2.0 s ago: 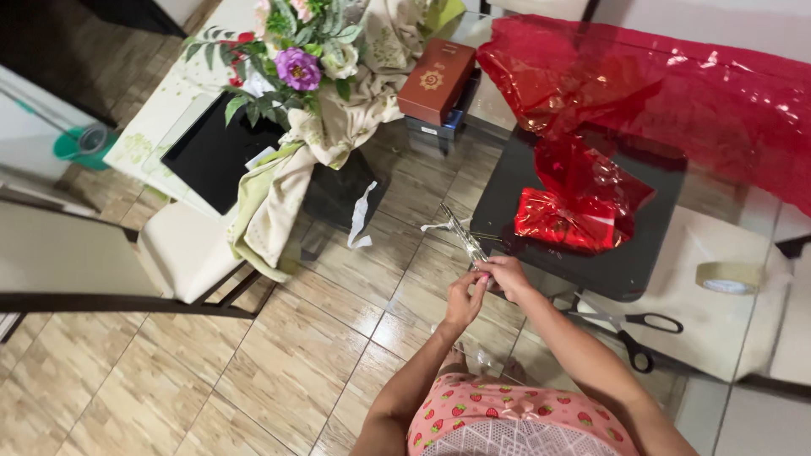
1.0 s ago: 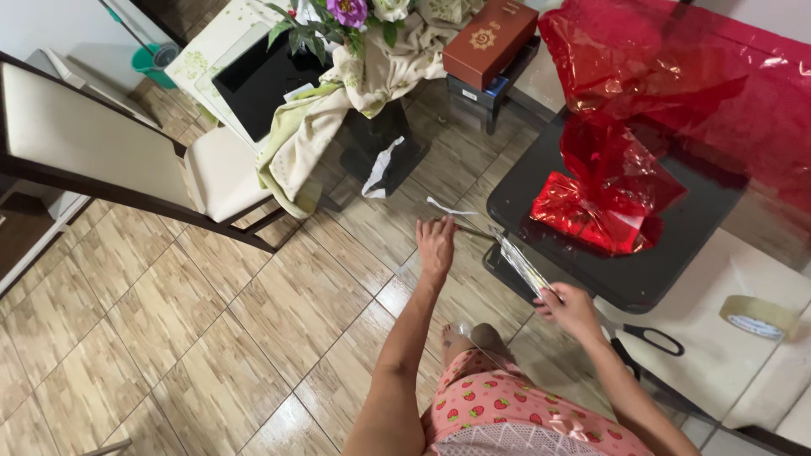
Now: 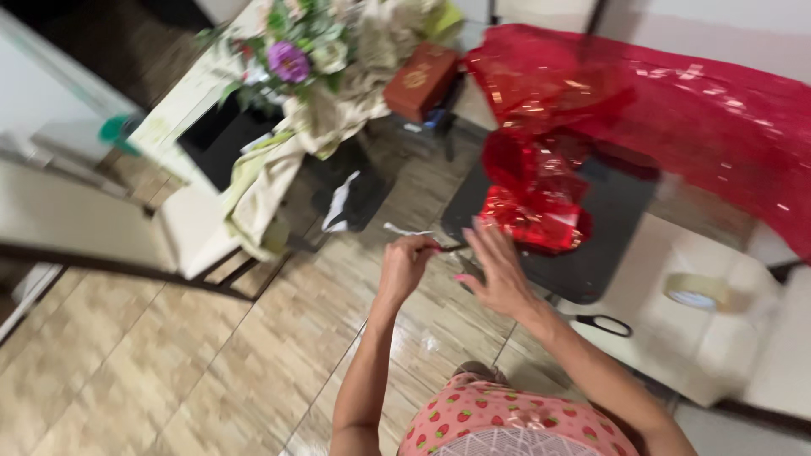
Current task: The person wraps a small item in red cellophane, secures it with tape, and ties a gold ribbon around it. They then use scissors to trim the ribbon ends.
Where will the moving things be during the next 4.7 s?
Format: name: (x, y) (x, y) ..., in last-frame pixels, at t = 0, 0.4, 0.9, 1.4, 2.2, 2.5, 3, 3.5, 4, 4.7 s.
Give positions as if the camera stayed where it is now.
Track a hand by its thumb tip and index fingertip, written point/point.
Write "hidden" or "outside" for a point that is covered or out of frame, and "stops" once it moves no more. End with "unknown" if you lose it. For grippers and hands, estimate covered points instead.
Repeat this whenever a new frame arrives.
clear plastic ribbon packet: (487, 289) (575, 342) stops
dark gold-edged pull-bow ribbon: (449, 248) (516, 249) (597, 209) (615, 202) (652, 202) (648, 199) (646, 192) (638, 198) (636, 199) (641, 184)
left hand: (435, 250)/(434, 245) (499, 248)/(490, 242) (560, 197)/(560, 195) (556, 183)/(559, 178) (653, 210)/(658, 194) (637, 190)/(640, 199) (631, 187)/(641, 185) (628, 191)/(630, 194) (629, 186)/(630, 194) (633, 168)/(629, 187)
right hand: (463, 275)/(471, 237) (534, 258)/(528, 252) (648, 225)/(642, 222) (693, 218)/(682, 219) (676, 215)/(667, 203) (671, 213)/(664, 204) (670, 207)/(672, 195) (644, 214)/(660, 193) (644, 214)/(658, 198) (656, 197)/(663, 185)

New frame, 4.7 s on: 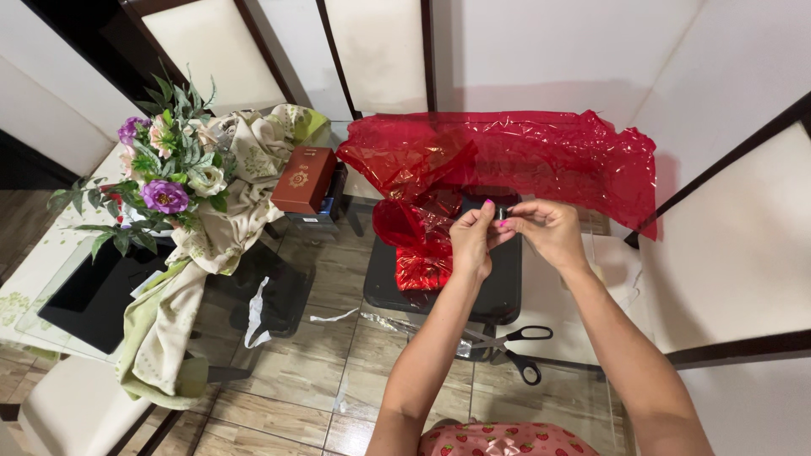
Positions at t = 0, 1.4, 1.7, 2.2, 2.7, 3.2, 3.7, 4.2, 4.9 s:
dark gold-edged pull-bow ribbon: (502, 214) (514, 196) (510, 195) (523, 216) (525, 207) (520, 187) (529, 205) (509, 188) (511, 182)
left hand: (488, 204)/(492, 218) (516, 199)/(509, 192) (504, 195)/(501, 189) (511, 194)/(508, 189) (509, 192)/(511, 189) (520, 195)/(514, 185) (513, 188)/(517, 186) (508, 185)/(509, 181) (500, 185)/(500, 179)
right hand: (511, 220)/(512, 210) (519, 202)/(523, 194) (515, 201)/(521, 194) (518, 195)/(520, 189) (521, 194)/(525, 189) (529, 188)/(529, 182) (528, 193)/(532, 186) (517, 194)/(520, 184) (507, 197)/(515, 190)

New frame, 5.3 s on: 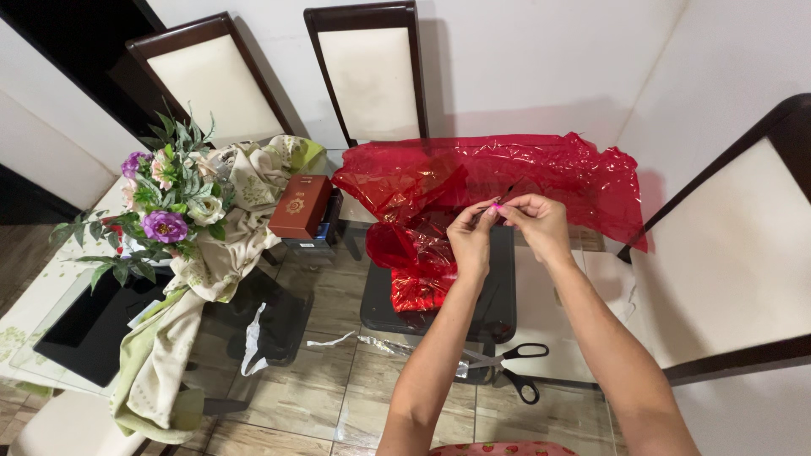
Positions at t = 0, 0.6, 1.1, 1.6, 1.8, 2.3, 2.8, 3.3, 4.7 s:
right hand: (503, 208)/(505, 205) (508, 209)/(508, 198) (507, 211)/(507, 203) (507, 216)/(506, 207) (508, 215)/(506, 207) (512, 215)/(507, 208) (506, 219)/(503, 206) (499, 229)/(506, 209) (500, 219)/(504, 205)

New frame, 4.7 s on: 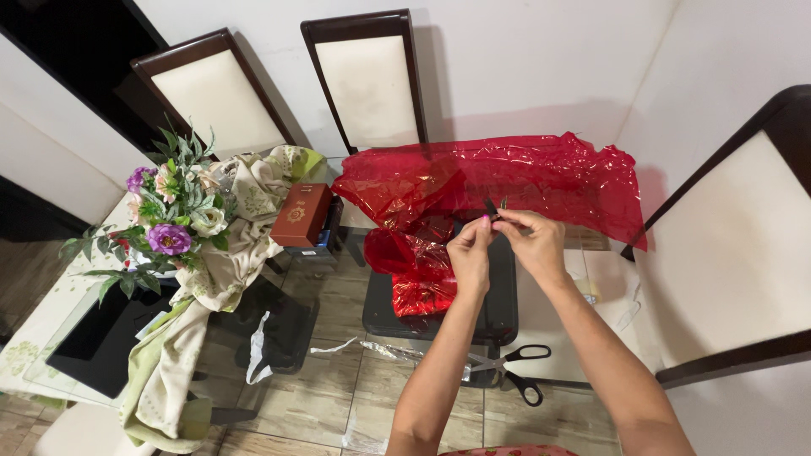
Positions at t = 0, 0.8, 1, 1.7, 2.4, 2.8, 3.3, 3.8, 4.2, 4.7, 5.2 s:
dark gold-edged pull-bow ribbon: (494, 213) (489, 211) (489, 212) (487, 212) (493, 218) (495, 221) (496, 223) (491, 222) (488, 222) (480, 231) (479, 238)
left hand: (485, 222)/(493, 219) (488, 224)/(491, 215) (489, 223)/(490, 215) (479, 218)/(482, 214) (484, 224)/(484, 216) (487, 224)/(486, 216) (487, 224)/(487, 218) (481, 225)/(482, 220) (478, 222)/(477, 217) (470, 230)/(468, 225) (470, 243)/(472, 232)
right hand: (498, 223)/(501, 209) (500, 221)/(499, 207) (501, 220)/(500, 209) (493, 223)/(495, 211) (496, 226)/(497, 193) (499, 226)/(495, 199) (498, 229)/(495, 209) (499, 229)/(500, 204) (487, 239)/(490, 221) (491, 233)/(486, 227) (489, 245)/(487, 234)

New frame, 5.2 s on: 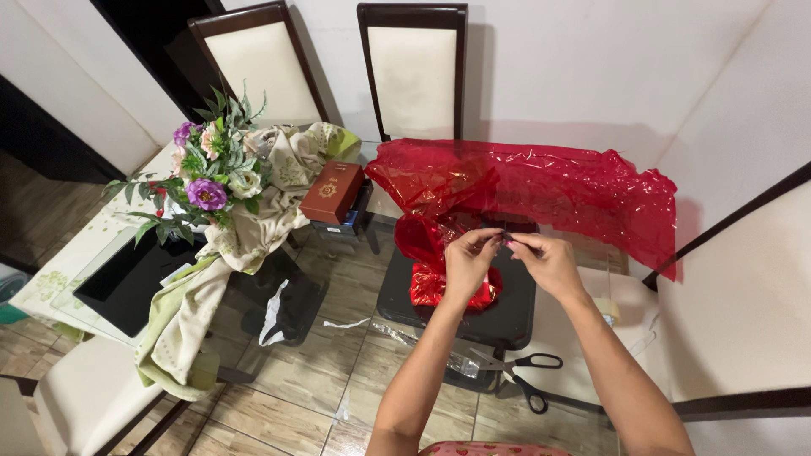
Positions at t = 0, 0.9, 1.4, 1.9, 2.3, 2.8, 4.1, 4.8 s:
right hand: (513, 245)/(512, 234) (514, 253)/(512, 244) (513, 247)/(515, 231) (512, 249)/(520, 241) (517, 245)/(515, 234) (536, 232)/(530, 229) (524, 230)/(525, 221) (522, 227)/(523, 219)

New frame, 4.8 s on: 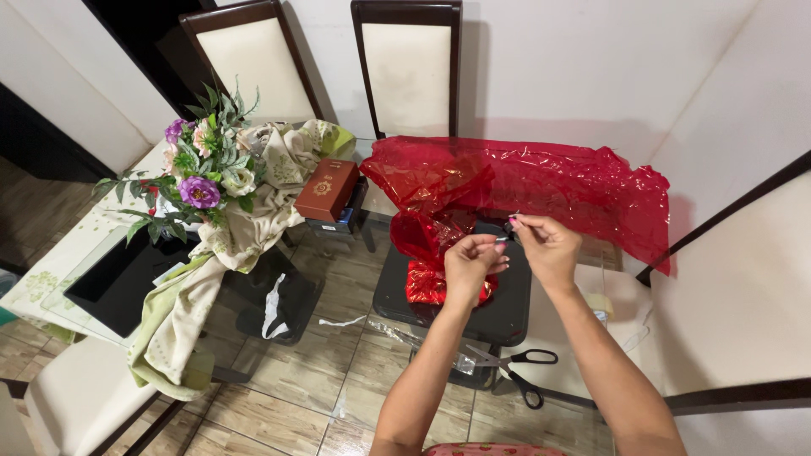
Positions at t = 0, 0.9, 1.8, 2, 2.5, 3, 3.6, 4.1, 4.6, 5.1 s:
dark gold-edged pull-bow ribbon: (507, 231) (500, 189) (511, 179) (514, 180) (523, 180) (518, 179) (513, 184) (516, 187) (514, 192) (504, 205)
left hand: (498, 245)/(496, 238) (477, 199)/(476, 187) (500, 188)/(493, 185) (508, 186)/(500, 182) (514, 176)/(510, 170) (510, 182)/(512, 176) (489, 198)/(491, 194) (476, 201)/(478, 201) (461, 206)/(461, 207) (449, 212)/(450, 213)
right hand: (518, 223)/(519, 215) (519, 179)/(520, 172) (531, 170)/(532, 164) (532, 171)/(534, 164) (533, 174)/(532, 166) (536, 170)/(532, 167) (547, 171)/(542, 173) (556, 171)/(549, 177) (564, 176)/(558, 180) (570, 183)/(563, 185)

